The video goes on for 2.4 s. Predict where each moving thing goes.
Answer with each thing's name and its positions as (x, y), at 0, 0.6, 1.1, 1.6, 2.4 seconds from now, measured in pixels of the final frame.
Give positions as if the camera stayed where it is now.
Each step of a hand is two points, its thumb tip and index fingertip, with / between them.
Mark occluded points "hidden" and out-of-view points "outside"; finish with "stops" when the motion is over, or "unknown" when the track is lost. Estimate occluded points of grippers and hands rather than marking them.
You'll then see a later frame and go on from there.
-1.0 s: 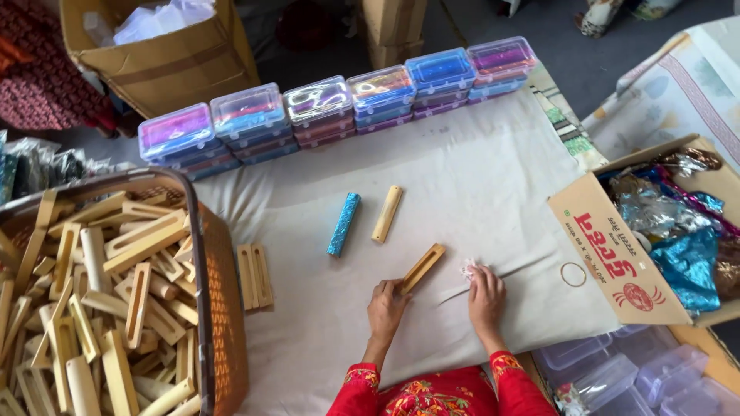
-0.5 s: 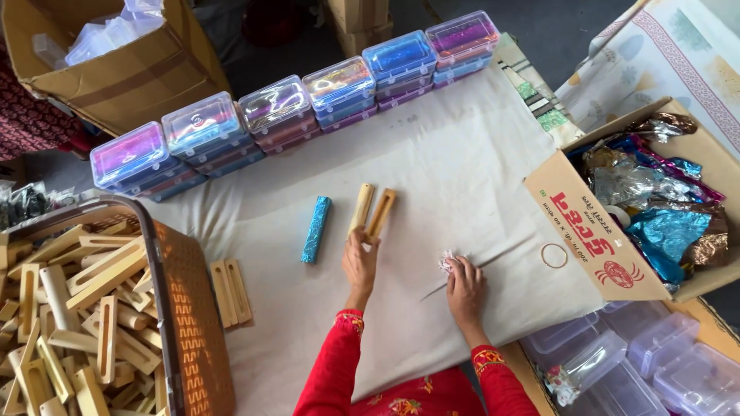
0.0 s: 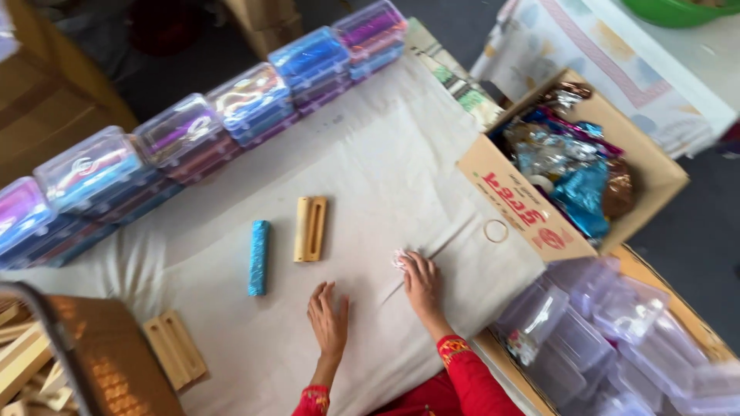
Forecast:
small crumpled white-pink cloth: (400, 259) (399, 252) (377, 258) (338, 329) hidden
left hand: (345, 298)/(331, 284) (371, 331)/(354, 309) (343, 337)/(329, 326) (340, 341)/(324, 339) (203, 385)/(194, 377)
right hand: (406, 271)/(403, 257) (404, 264)/(401, 250) (378, 263)/(372, 255) (338, 313)/(337, 313) (350, 301)/(347, 302)

